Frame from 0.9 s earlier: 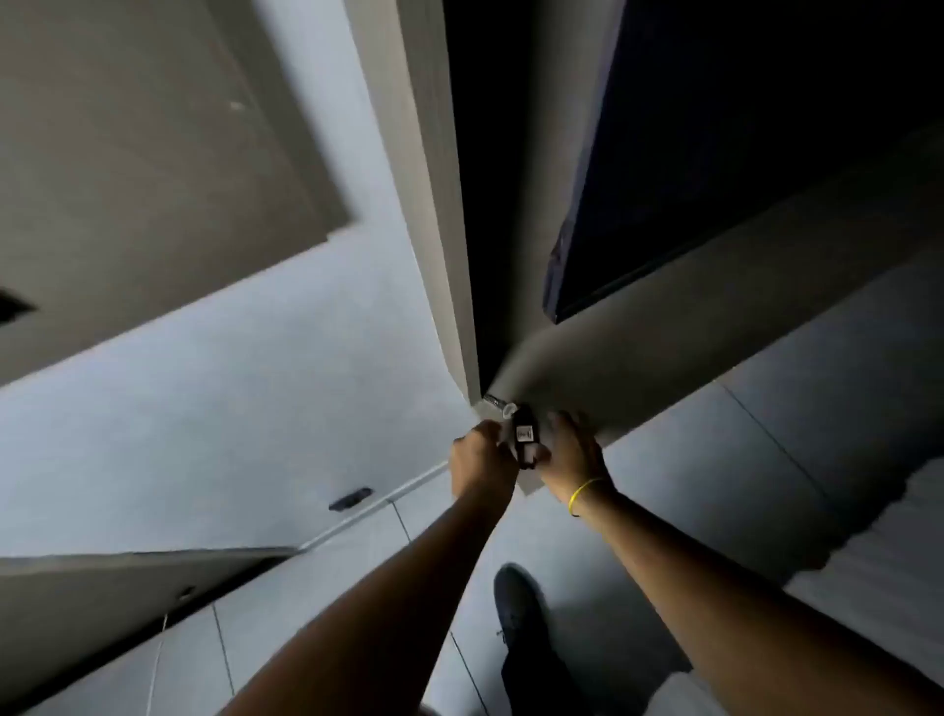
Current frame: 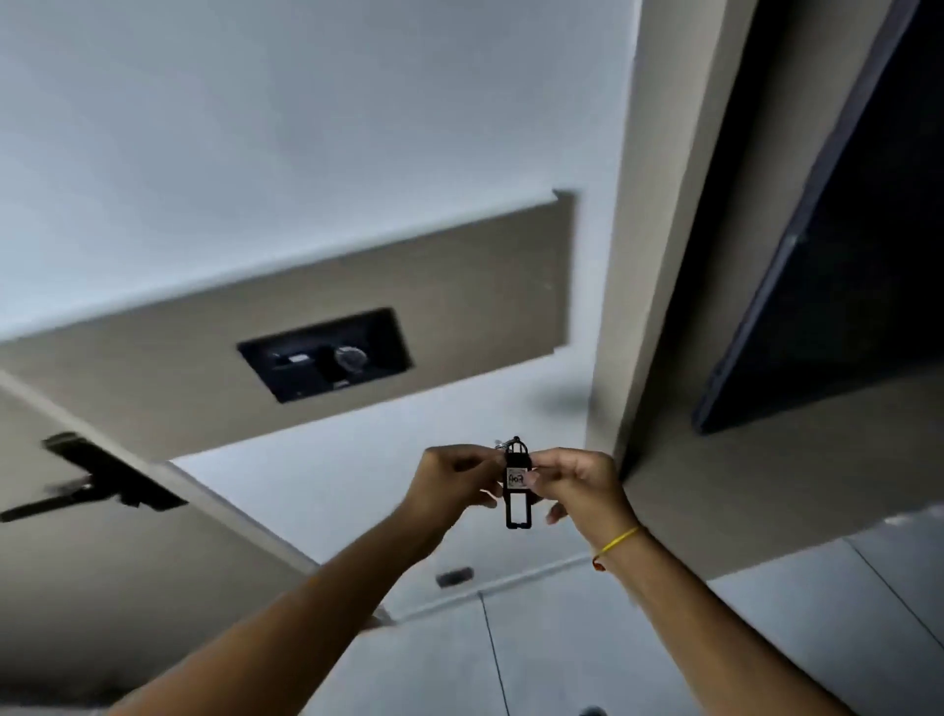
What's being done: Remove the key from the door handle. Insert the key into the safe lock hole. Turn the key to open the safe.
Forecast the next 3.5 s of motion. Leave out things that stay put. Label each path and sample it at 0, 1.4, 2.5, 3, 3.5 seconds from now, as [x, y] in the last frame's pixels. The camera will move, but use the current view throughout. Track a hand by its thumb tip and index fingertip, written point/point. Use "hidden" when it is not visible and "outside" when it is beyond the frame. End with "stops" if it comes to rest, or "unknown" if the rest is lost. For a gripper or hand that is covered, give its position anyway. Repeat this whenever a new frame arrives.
key with black numbered fob: [516, 478] [248, 264] [251, 282] [277, 314] [288, 338]
left hand: [499, 465]/[507, 475] [211, 248]/[224, 253] [216, 270]/[227, 278] [249, 322]/[256, 311] [260, 339]/[267, 352]
right hand: [535, 483]/[523, 472] [277, 258]/[253, 241] [278, 269]/[256, 264] [313, 322]/[302, 315] [323, 343]/[311, 336]

